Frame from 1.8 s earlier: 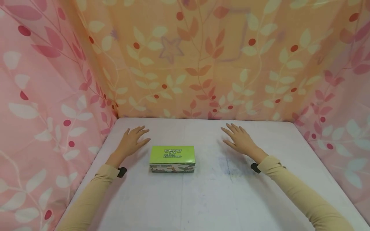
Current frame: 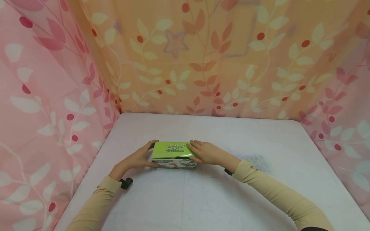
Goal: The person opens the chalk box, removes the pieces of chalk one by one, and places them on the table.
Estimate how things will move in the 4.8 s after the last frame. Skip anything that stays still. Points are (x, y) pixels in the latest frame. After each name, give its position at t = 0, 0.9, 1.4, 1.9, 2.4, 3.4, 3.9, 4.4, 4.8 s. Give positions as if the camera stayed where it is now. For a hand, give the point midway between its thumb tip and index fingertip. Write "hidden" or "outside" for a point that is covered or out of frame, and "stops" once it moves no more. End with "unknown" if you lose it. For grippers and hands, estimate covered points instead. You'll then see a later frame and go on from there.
right hand: (188, 152) (194, 128) (193, 136) (190, 139) (191, 152) (204, 159) (204, 159) (205, 144) (187, 145)

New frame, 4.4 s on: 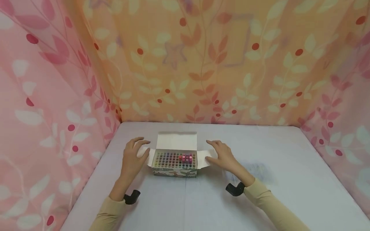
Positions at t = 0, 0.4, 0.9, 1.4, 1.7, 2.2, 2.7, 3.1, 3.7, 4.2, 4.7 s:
red chalk stick: (180, 158) (180, 158) (179, 157) (180, 157) (179, 157) (182, 152) (197, 144) (213, 147) (226, 163) (225, 170) (224, 170)
left hand: (148, 147) (173, 157) (175, 160) stops
right hand: (205, 151) (187, 153) (179, 157) (178, 157) (179, 157) (182, 147) (200, 138) (217, 139) (228, 153) (226, 161) (223, 162)

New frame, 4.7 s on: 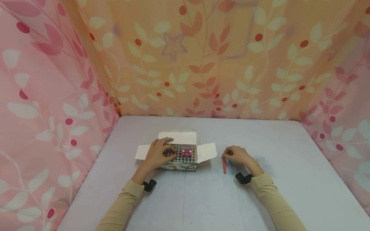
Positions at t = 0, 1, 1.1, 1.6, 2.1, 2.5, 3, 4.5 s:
dark magenta chalk stick: hidden hidden hidden hidden (183, 153) (183, 152) (186, 151) (232, 164)
right hand: (223, 157) (208, 137) (204, 138) (187, 150) (181, 156) (181, 155) (185, 147) (232, 154)

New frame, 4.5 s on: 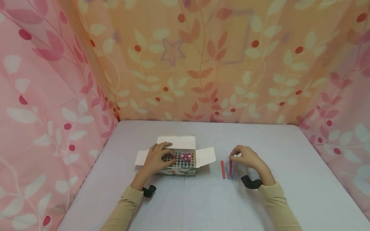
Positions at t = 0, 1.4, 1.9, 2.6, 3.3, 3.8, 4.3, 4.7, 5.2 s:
bright pink chalk stick: (183, 157) (183, 157) (183, 157) (182, 155) (182, 156) (182, 154) (186, 152) (199, 148) (220, 148)
right hand: (231, 158) (226, 160) (211, 145) (180, 158) (180, 157) (180, 152) (186, 146) (201, 142) (223, 141)

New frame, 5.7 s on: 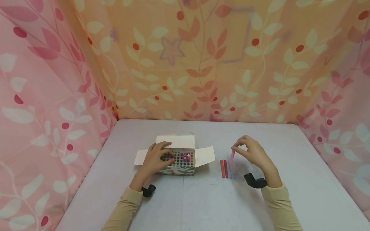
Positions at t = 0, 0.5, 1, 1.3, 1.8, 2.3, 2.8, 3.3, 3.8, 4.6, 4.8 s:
bright pink chalk stick: (232, 157) (233, 169) (231, 168) stops
right hand: (233, 150) (232, 160) (228, 159) (228, 160) (225, 152) (208, 141) (188, 148) (181, 152) (180, 153) (183, 147) (185, 145)

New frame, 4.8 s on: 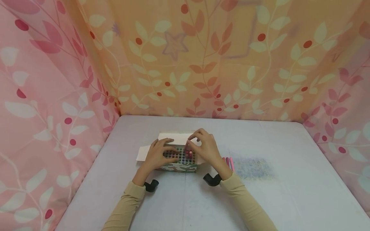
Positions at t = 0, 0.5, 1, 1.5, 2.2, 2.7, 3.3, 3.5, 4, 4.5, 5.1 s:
mauve chalk stick: (187, 147) (200, 143) (217, 145) (231, 151) (240, 166) stops
right hand: (188, 142) (202, 138) (221, 140) (236, 144) (240, 157) (235, 158) (226, 146) (212, 143) (185, 156) (184, 156) (190, 148)

